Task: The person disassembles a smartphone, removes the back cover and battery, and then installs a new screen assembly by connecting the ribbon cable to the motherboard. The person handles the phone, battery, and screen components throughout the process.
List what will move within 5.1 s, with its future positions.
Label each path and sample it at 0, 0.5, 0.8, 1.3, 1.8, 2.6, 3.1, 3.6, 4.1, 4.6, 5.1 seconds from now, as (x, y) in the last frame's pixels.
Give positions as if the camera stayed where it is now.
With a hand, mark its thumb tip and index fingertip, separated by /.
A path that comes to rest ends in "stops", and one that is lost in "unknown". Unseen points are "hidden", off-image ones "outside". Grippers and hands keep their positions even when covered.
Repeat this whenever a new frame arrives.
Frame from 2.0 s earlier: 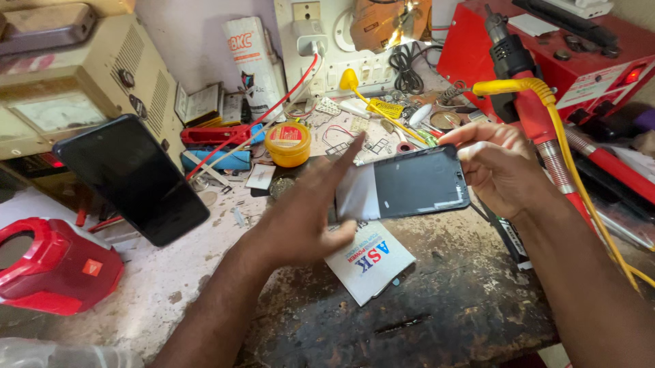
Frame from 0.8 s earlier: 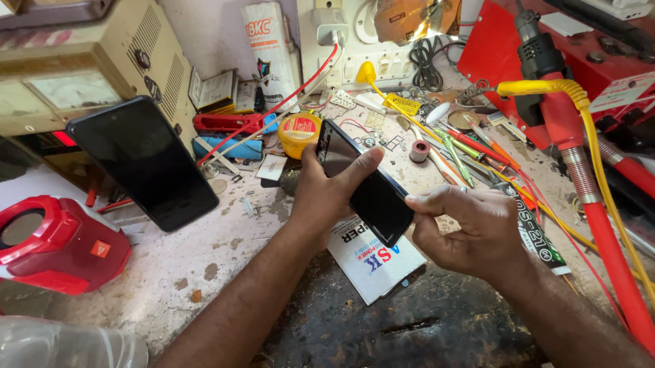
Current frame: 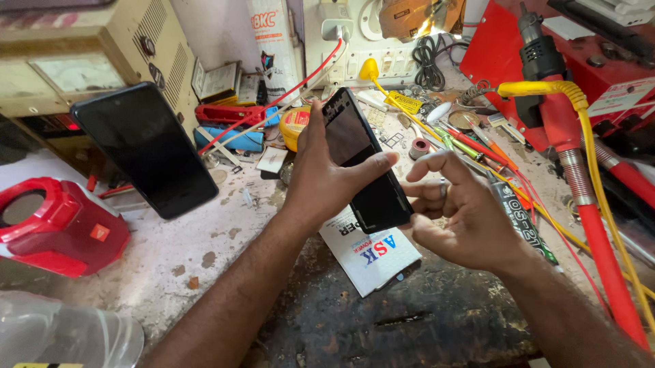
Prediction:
smartphone body with battery: (365, 160) (362, 157) (388, 157) (383, 178) (375, 196) (375, 201) (375, 190) (363, 194) (366, 178) (349, 157) (357, 157)
left hand: (393, 162)/(307, 101) (385, 157)/(320, 119) (395, 197)/(356, 104) (404, 207)/(347, 116) (411, 200)/(337, 124) (407, 211)/(354, 123) (409, 218)/(366, 105) (383, 232)/(374, 121) (387, 217)/(378, 105) (366, 153)/(318, 129) (383, 188)/(330, 127)
right hand: (407, 224)/(411, 181) (410, 204)/(400, 153) (442, 138)/(431, 102) (430, 159)/(429, 116) (423, 158)/(416, 126) (433, 158)/(425, 148) (444, 162)/(437, 159) (431, 188)/(437, 154) (423, 191)/(406, 118) (394, 209)/(395, 138) (400, 209)/(404, 162)

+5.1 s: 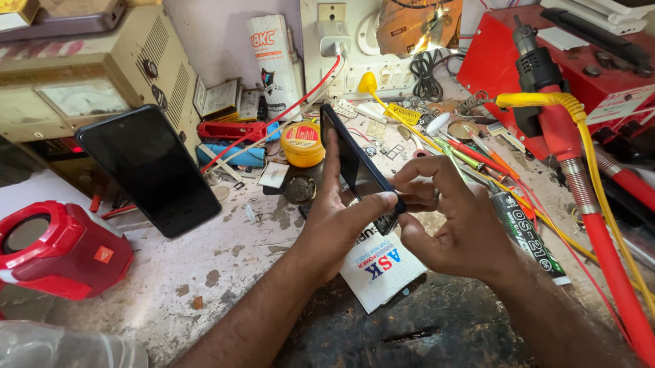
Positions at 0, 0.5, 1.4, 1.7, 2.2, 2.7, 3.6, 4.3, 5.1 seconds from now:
smartphone body with battery: (358, 170) (346, 160) (349, 170) (347, 174) (349, 178) (357, 182) (358, 190) (408, 185) (406, 194)
dark blue phone back cover: (366, 164) (353, 154) (363, 166) (359, 171) (363, 172) (372, 177) (376, 185) (429, 190) (424, 201)
left hand: (385, 200)/(331, 140) (380, 199)/(313, 125) (371, 200)/(325, 130) (362, 197)/(327, 137) (363, 197)/(331, 142) (369, 197)/(338, 146) (373, 182)/(363, 161) (432, 216)/(395, 143) (409, 241)/(419, 165)
right hand: (403, 221)/(406, 174) (393, 213)/(401, 174) (396, 214)/(394, 159) (379, 227)/(365, 157) (383, 222)/(370, 161) (382, 208)/(368, 157) (377, 222)/(373, 160) (454, 190)/(435, 143) (451, 132)/(447, 136)

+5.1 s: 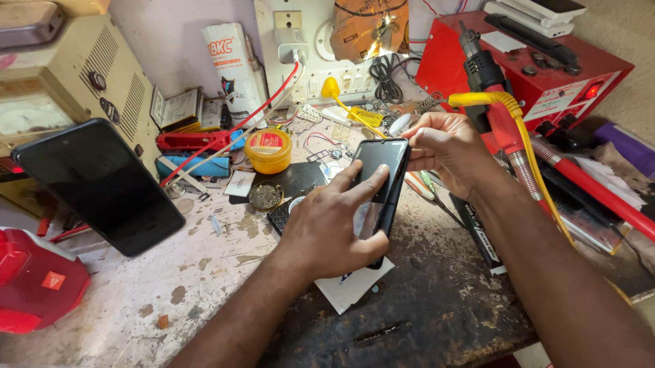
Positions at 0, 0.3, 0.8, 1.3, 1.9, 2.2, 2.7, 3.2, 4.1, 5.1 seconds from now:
smartphone body with battery: (375, 194) (384, 192) (374, 197) (374, 191) (355, 173) (351, 192) (358, 190) (362, 186) (370, 172) (383, 171)
dark blue phone back cover: (392, 199) (397, 211) (381, 218) (381, 213) (359, 183) (352, 183) (358, 186) (362, 176) (394, 179) (378, 175)
left hand: (379, 239)/(384, 165) (369, 251)/(395, 184) (338, 240)/(352, 159) (340, 226)/(352, 167) (349, 183)/(352, 160) (336, 169)/(330, 141) (336, 177)/(352, 157) (384, 208)/(361, 183) (371, 197)/(371, 172) (355, 131)/(359, 116)
right hand: (413, 132)/(410, 136) (433, 154)/(396, 133) (421, 166)/(386, 152) (413, 144)/(387, 145) (378, 147)/(377, 130) (395, 158)/(370, 140) (392, 170)/(378, 144) (387, 167)/(379, 134) (380, 175)/(369, 143) (369, 189)/(387, 139)

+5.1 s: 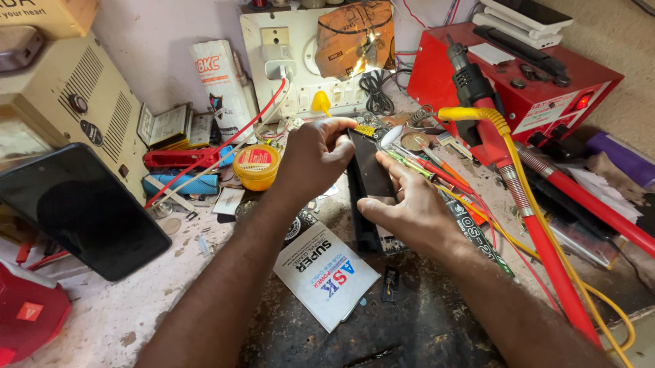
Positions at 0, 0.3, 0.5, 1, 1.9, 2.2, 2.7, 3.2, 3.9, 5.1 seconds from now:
smartphone body with battery: (376, 184) (374, 187) (396, 178) (405, 164) (304, 169) (291, 170) (318, 186) (339, 196) (337, 202) (271, 173)
dark blue phone back cover: (359, 202) (358, 202) (364, 210) (365, 231) stops
small black speaker module: (390, 284) (390, 284) (390, 284) (390, 284) (390, 284) (404, 282) (399, 226) (392, 234) stops
left hand: (347, 144)/(351, 128) (338, 148)/(350, 143) (327, 160)/(338, 153) (331, 150)/(326, 140) (308, 161)/(313, 152) (297, 157)/(303, 149) (322, 179)/(329, 174) (350, 202)/(357, 183) (304, 166)/(376, 188) (273, 141)/(313, 153)
right hand: (362, 203)/(380, 151) (368, 205)/(380, 153) (403, 174)/(389, 150) (434, 152)/(391, 154) (391, 296)/(395, 259) (389, 293)/(393, 265) (401, 233)/(399, 212) (374, 167)/(370, 157) (365, 182)/(373, 173) (339, 235)/(349, 194)

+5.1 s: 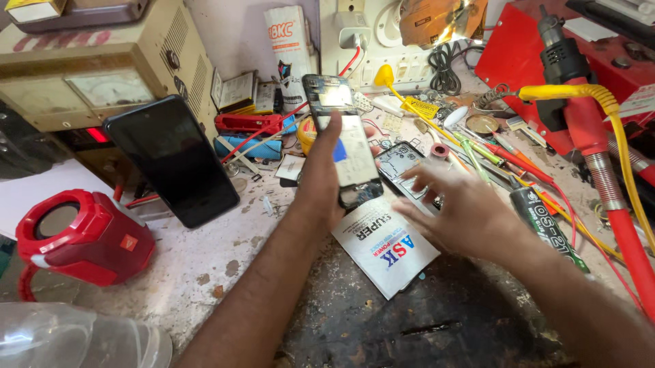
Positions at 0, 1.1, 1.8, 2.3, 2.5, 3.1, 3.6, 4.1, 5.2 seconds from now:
smartphone body with battery: (343, 140) (406, 170) (419, 158) stops
white and black ASK screen pouch: (377, 235) (579, 246) (465, 184) (434, 173) (437, 169) (401, 178) (318, 206) (293, 217) (293, 217)
replacement screen with orange ribbon cable: hidden hidden hidden hidden (472, 134) (465, 143) (450, 152) (474, 147) (491, 157)
left hand: (334, 113)/(370, 129) (411, 173)/(398, 146) (464, 194)/(393, 119) (447, 211)/(400, 134) (427, 205)/(406, 128) (392, 217)/(384, 114) (356, 232)/(327, 130) (421, 186)/(426, 166) (478, 233)/(486, 198)
right hand: (391, 212)/(403, 174) (646, 244)/outside (501, 156)/(518, 127) (481, 172)/(484, 162) (501, 153)/(491, 144) (506, 116)/(500, 129) (523, 116)/(511, 126) (548, 155)/(487, 114) (555, 137)/(456, 129)

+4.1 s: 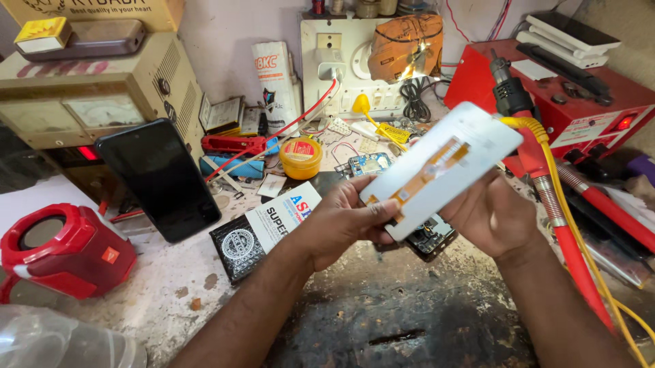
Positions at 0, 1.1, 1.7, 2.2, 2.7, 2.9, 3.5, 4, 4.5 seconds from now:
smartphone body with battery: (370, 170) (370, 170) (370, 170) (370, 170) (370, 170) (370, 170) (370, 170) (385, 196) (389, 180)
replacement screen with orange ribbon cable: (440, 170) (454, 179) (452, 177) (452, 175) (452, 175) (452, 176) (451, 172) (458, 162) (463, 160)
left hand: (393, 205)/(400, 187) (442, 248)/(448, 215) (430, 229)/(429, 216) (430, 228)/(429, 217) (419, 222)/(423, 197) (434, 262)/(427, 204) (431, 240)/(428, 213) (371, 191)/(338, 166) (426, 205)/(360, 161)
right hand: (501, 177)/(451, 140) (508, 161)/(426, 153) (499, 161)/(427, 153) (502, 157)/(430, 148) (495, 159)/(428, 151) (494, 159)/(427, 149) (496, 158)/(428, 149) (502, 151)/(442, 144) (513, 146)/(448, 139)

